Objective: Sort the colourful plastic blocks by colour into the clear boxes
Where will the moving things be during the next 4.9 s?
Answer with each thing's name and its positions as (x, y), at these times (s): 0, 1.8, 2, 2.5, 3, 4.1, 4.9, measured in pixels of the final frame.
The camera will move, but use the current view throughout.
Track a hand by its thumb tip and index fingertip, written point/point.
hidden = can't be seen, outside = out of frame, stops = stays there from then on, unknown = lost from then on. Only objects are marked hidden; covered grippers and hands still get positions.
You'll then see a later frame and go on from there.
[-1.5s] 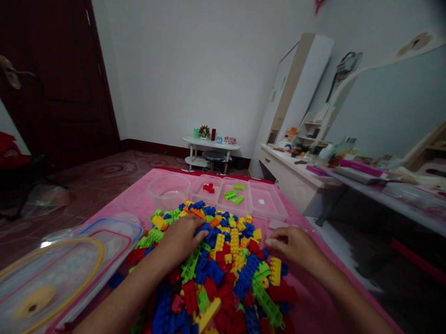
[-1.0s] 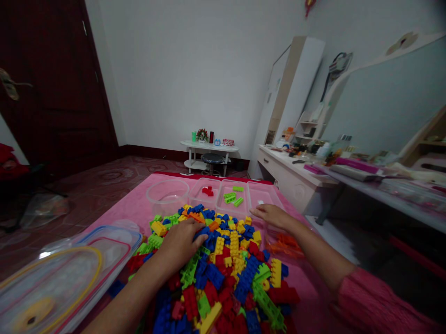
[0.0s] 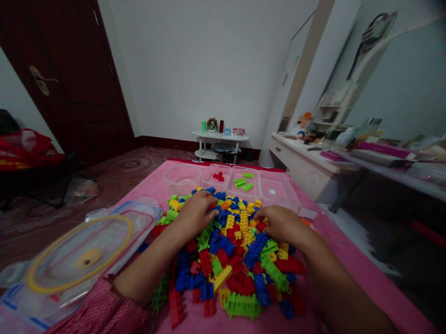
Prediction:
small red block: hidden (213, 163) (220, 173) (220, 173) (220, 173) hidden hidden
small blue block: hidden hidden hidden (215, 210) (223, 205) (223, 211) (179, 174)
left hand: (219, 212)/(220, 206) (221, 150)/(221, 159) (223, 164)/(223, 167) (212, 215)/(219, 207) (219, 209)/(219, 204) (230, 203)/(231, 200) (169, 165)/(177, 166)
right hand: (271, 227)/(257, 219) (256, 192)/(252, 189) (246, 201)/(240, 200) (227, 224)/(217, 213) (227, 223)/(223, 221) (227, 212)/(224, 195) (226, 219)/(221, 216)

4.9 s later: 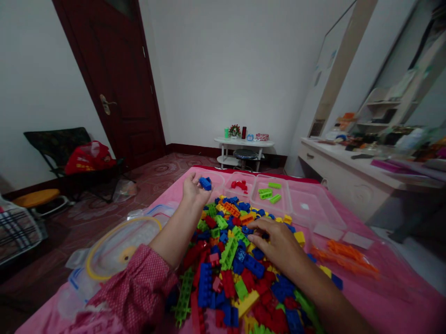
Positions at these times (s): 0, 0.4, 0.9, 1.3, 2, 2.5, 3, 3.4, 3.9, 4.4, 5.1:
blue block: hidden hidden hidden hidden (242, 255) (259, 225) (241, 207) (238, 205) (236, 204) (233, 202) (210, 179)
left hand: (196, 174)/(202, 174) (192, 167)/(197, 167) (193, 170)/(197, 167) (236, 192)/(236, 191) (253, 220)/(253, 220) (265, 225)/(266, 227) (252, 214)/(256, 210) (251, 211)/(253, 210) (269, 221)/(269, 229) (246, 195)/(249, 192) (213, 162)/(211, 167)
right hand: (252, 236)/(246, 231) (253, 235)/(247, 232) (249, 246)/(245, 244) (243, 269)/(235, 239) (244, 262)/(239, 250) (258, 230)/(253, 221) (263, 234)/(260, 219) (268, 271)/(260, 262) (262, 226)/(258, 211) (265, 222)/(261, 206) (269, 219)/(264, 207)

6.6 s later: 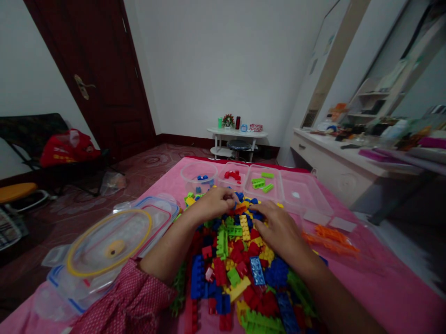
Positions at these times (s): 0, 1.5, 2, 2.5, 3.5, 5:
bunch of blue blocks: hidden (231, 202) (246, 212) (226, 182) (202, 178) (202, 178)
left hand: (235, 203)/(238, 205) (241, 187)/(242, 200) (252, 189)/(264, 207) (235, 170)/(237, 171) (220, 203)/(228, 200) (228, 190)/(231, 190)
right hand: (256, 219)/(249, 208) (254, 228)/(248, 219) (252, 209)/(250, 193) (271, 193)/(276, 176) (267, 211)/(260, 207) (246, 233)/(239, 224)

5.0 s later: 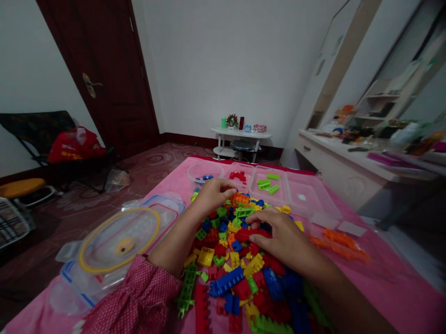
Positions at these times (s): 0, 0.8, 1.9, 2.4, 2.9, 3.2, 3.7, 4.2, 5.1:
bunch of red blocks: (252, 235) (261, 242) (274, 208) (317, 198) (279, 210) (278, 207) (258, 178) (252, 177) (241, 176)
left hand: (236, 191)/(239, 191) (218, 204)/(223, 200) (273, 204)/(262, 208) (251, 198)/(247, 202) (235, 206)/(244, 200) (234, 209)/(234, 211) (254, 249)/(254, 239) (255, 245)/(252, 236) (249, 212)/(245, 199)
right hand: (255, 235)/(248, 225) (272, 247)/(250, 232) (273, 210)/(268, 200) (314, 190)/(309, 188) (274, 214)/(272, 210) (272, 208)/(269, 202) (250, 172)/(255, 174) unknown

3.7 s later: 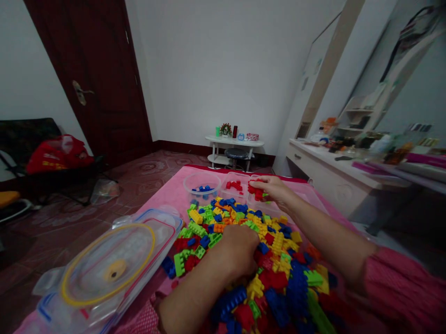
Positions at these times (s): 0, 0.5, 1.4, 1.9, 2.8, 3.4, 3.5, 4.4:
bunch of red blocks: (256, 189) (250, 189) (239, 188) stops
handful of red blocks: hidden hidden hidden hidden (292, 274) (265, 238) (268, 232) (270, 225)
left hand: (256, 265)/(255, 254) (257, 261)/(253, 251) (248, 225)/(244, 211) (243, 238)/(242, 230) (242, 235)/(241, 231) (241, 234)/(238, 234) (242, 234)/(238, 234) (253, 216)/(251, 213)

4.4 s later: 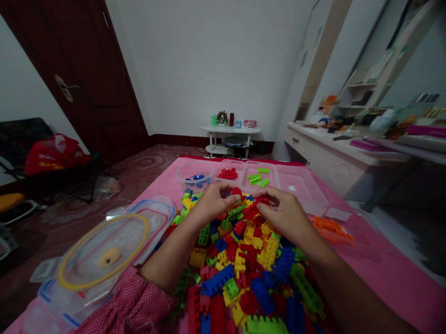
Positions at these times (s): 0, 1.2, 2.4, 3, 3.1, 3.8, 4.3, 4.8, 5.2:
handful of red blocks: (256, 206) (231, 169) (235, 173) stops
long orange block: hidden (218, 211) (231, 205) (261, 204) (262, 204) (303, 192) (326, 204) (336, 203) (335, 211)
left hand: (242, 198)/(241, 197) (229, 149)/(231, 154) (225, 204)/(222, 212) (254, 204)/(244, 200) (257, 205)/(246, 200) (223, 199)/(225, 197) (225, 212)/(230, 207) (226, 211)/(230, 207) (238, 206)/(243, 201)
right hand: (260, 204)/(251, 199) (278, 182)/(276, 178) (261, 201)/(256, 197) (249, 211)/(242, 199) (250, 209)/(244, 202) (302, 197)/(293, 190) (329, 208)/(318, 201) (338, 208)/(329, 198) (271, 215)/(265, 202)

